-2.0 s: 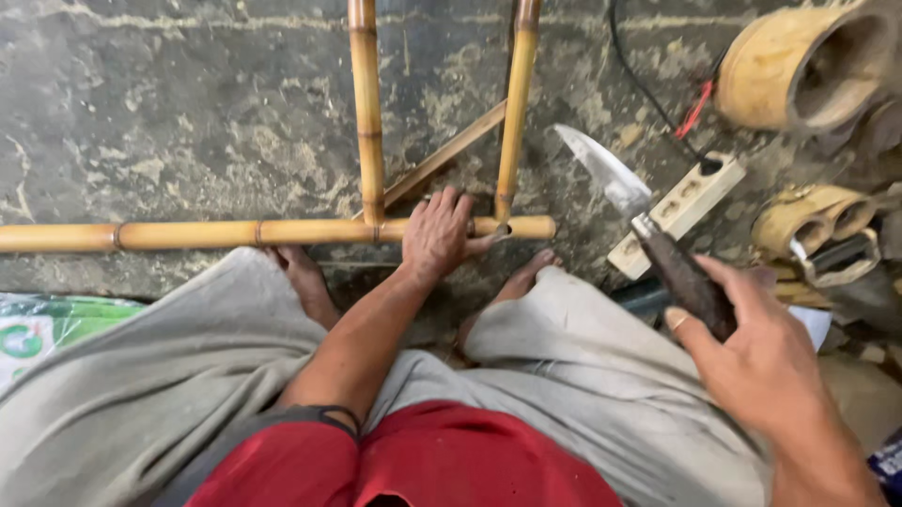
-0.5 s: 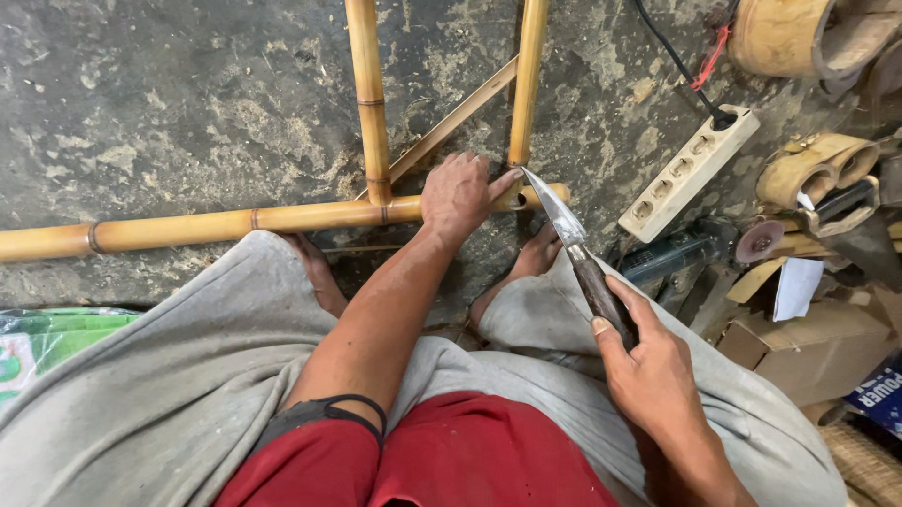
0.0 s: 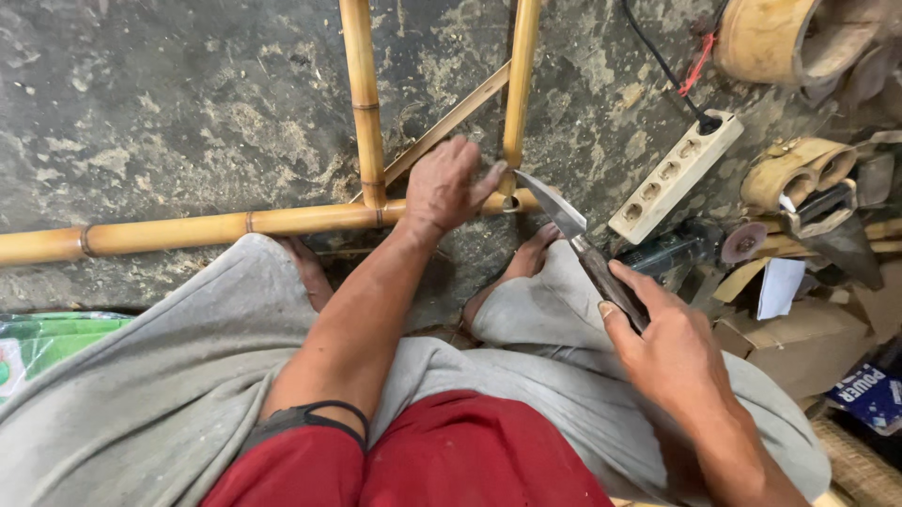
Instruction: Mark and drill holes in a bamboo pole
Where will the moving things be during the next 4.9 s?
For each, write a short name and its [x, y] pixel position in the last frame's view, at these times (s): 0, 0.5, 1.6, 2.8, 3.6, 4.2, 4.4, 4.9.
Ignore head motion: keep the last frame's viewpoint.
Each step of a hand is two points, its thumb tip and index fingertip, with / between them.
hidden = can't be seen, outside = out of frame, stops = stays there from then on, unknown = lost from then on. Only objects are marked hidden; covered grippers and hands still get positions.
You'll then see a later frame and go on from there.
knife with dark wooden handle: [581, 245] [592, 215] [661, 206] [613, 177] [587, 160] [596, 148] [611, 156] [633, 110]
left hand: [500, 168]/[471, 170] outside [473, 56]/[451, 9] [522, 111]/[486, 88] [478, 58]/[463, 51] [473, 37]/[467, 40] [484, 41]/[476, 42] [536, 56]/[506, 61]
right hand: [610, 311]/[614, 266] [631, 266]/[627, 231] [701, 280]/[709, 225] [664, 235]/[657, 200] [617, 228]/[624, 175] [632, 209]/[634, 152] [656, 198]/[647, 172] [684, 174]/[684, 137]

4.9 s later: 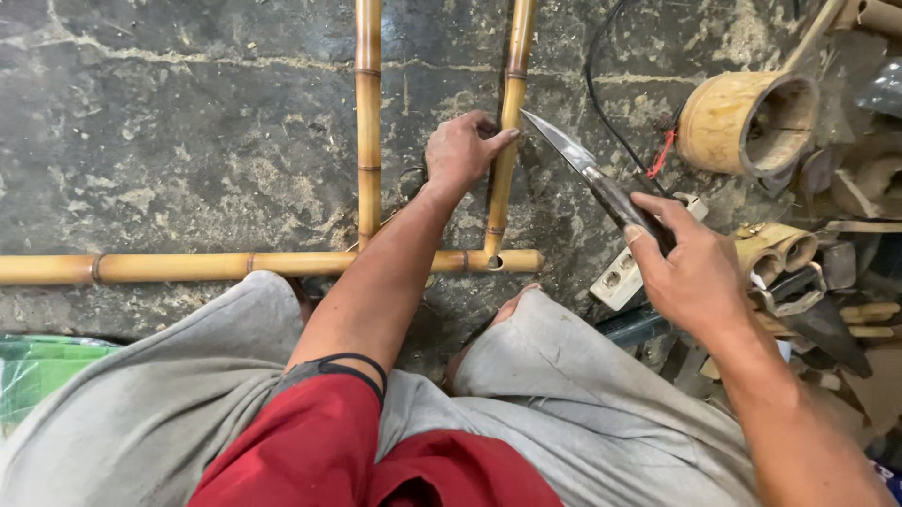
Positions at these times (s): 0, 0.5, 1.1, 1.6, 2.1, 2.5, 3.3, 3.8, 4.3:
knife with dark wooden handle: [592, 175] [588, 184] [585, 183] [579, 157] [567, 129] [587, 153] [591, 133] [594, 129] [590, 81]
left hand: [517, 130]/[493, 134] [514, 128]/[494, 134] [515, 128]/[493, 138] [511, 146]/[495, 138] [512, 146]/[497, 136] [514, 143]/[496, 140] [520, 80]/[490, 115] [518, 79]/[492, 112] [510, 101]/[506, 113]
right hand: [636, 230]/[637, 200] [634, 236]/[631, 209] [629, 238]/[626, 209] [603, 225]/[610, 173] [603, 182]/[599, 144] [628, 206]/[625, 160] [629, 189]/[633, 153] [635, 182]/[635, 149] [635, 125]/[638, 84]

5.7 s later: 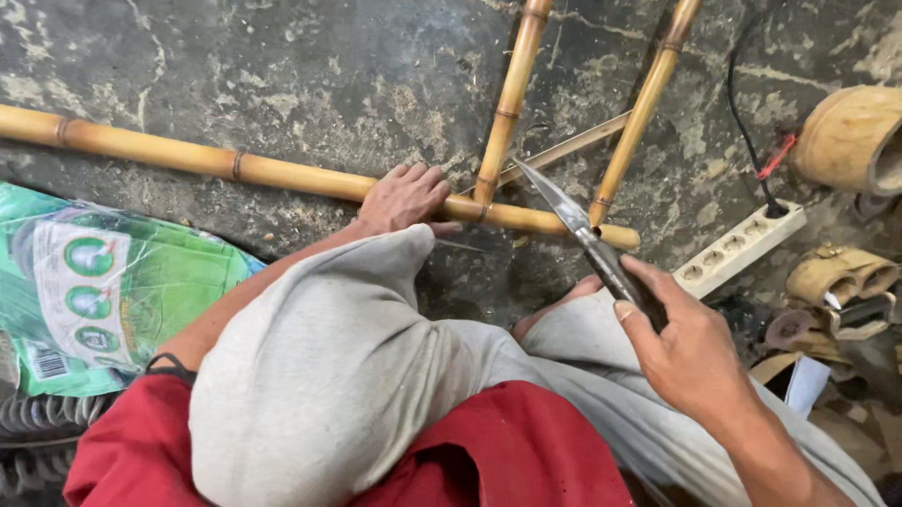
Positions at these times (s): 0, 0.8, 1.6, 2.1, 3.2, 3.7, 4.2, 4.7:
knife with dark wooden handle: [586, 235] [553, 262] [549, 259] [554, 240] [549, 241] [599, 209] [570, 219] [570, 217]
left hand: [459, 230]/[436, 198] [488, 195]/[444, 191] [491, 189]/[436, 203] [401, 156]/[372, 157] [436, 159]/[414, 156] [489, 158]/[462, 146] [504, 159]/[464, 154] [503, 159]/[465, 154]
right hand: [625, 309]/[625, 261] [585, 333]/[585, 294] [579, 328]/[581, 288] [580, 313]/[581, 257] [576, 306]/[576, 258] [630, 280]/[639, 235] [605, 282]/[610, 243] [607, 282]/[607, 237]

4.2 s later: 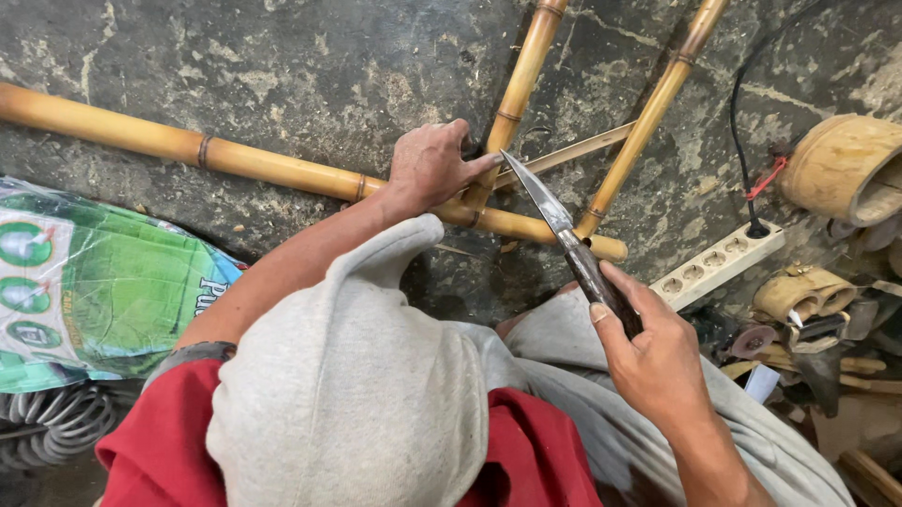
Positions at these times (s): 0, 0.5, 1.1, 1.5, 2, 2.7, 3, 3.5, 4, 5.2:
knife with dark wooden handle: [568, 238] [568, 236] [562, 210] [574, 208] [605, 216] [584, 215] [582, 209] [584, 191] [597, 161] [549, 172]
left hand: [497, 158]/[454, 150] [496, 158]/[455, 150] [463, 176]/[427, 171] [478, 147]/[452, 147] [512, 133]/[483, 135] [507, 128]/[486, 130] [513, 121]/[479, 132] [474, 104]/[450, 113] outside outside
right hand: [601, 309]/[607, 266] [603, 309]/[605, 260] [593, 284]/[590, 231] [613, 267]/[611, 221] [637, 287]/[642, 248] [611, 282]/[617, 240] [617, 279]/[620, 236] [623, 262]/[626, 214] [650, 223]/[642, 175] [551, 230]/[561, 218]

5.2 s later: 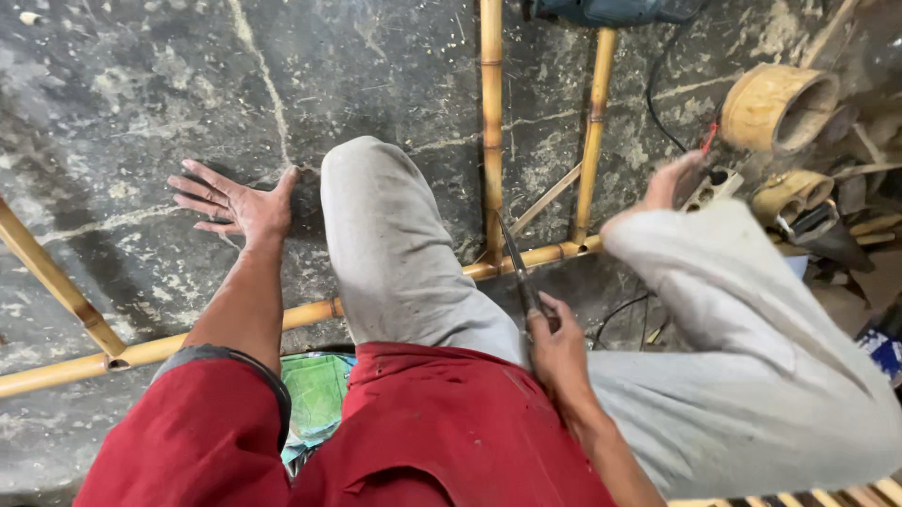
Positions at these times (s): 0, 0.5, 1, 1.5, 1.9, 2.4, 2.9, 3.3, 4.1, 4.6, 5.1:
knife with dark wooden handle: [521, 273] [540, 266] [555, 244] [548, 246] [547, 248] [547, 243] [553, 223] [559, 226] [559, 214] [556, 209] [556, 200]
left hand: [297, 174]/[186, 163] [353, 108]/[307, 83] [491, 184]/[492, 189] [501, 186]/[496, 181] [499, 187]/[496, 183] [501, 185]/[499, 184] [475, 192]/[475, 197] [478, 181]/[476, 187] [504, 163]/[505, 160] [506, 163]/[502, 154] [519, 165]/[522, 179]
right hand: [533, 312]/[539, 293] [556, 304]/[561, 278] [565, 294]/[576, 263] [561, 298]/[569, 265] [561, 298]/[568, 267] [561, 294]/[568, 263] [574, 260]/[575, 235] [576, 269]/[570, 237] [582, 262]/[587, 229] [578, 257]/[584, 223] [578, 251]/[578, 216]

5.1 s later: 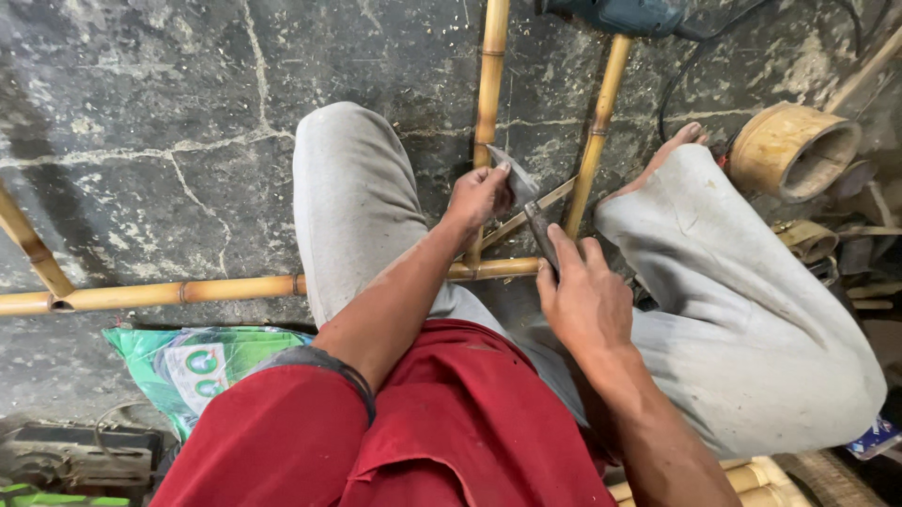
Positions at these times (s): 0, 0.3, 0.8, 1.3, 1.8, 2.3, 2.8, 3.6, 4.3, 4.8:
knife with dark wooden handle: [531, 210] [525, 196] [537, 198] [550, 205] [549, 164] [545, 167] [544, 163] [554, 167] [554, 157] [554, 130]
left hand: [507, 168]/[509, 183] [505, 160]/[508, 178] [478, 161]/[495, 184] [475, 107]/[468, 107] [484, 108]/[473, 108] [484, 103]/[475, 106] [483, 102]/[476, 108] [467, 79]/[467, 96] [482, 73]/[470, 66] [495, 64]/[476, 74]
right hand: [546, 268]/[553, 231] [542, 242]/[555, 214] [557, 234]/[567, 211] [574, 249]/[580, 217] [569, 218]/[580, 182] [567, 220]/[574, 185] [568, 213]/[573, 179] [565, 172]/[566, 161] [578, 206]/[585, 174] [575, 187]/[584, 150]

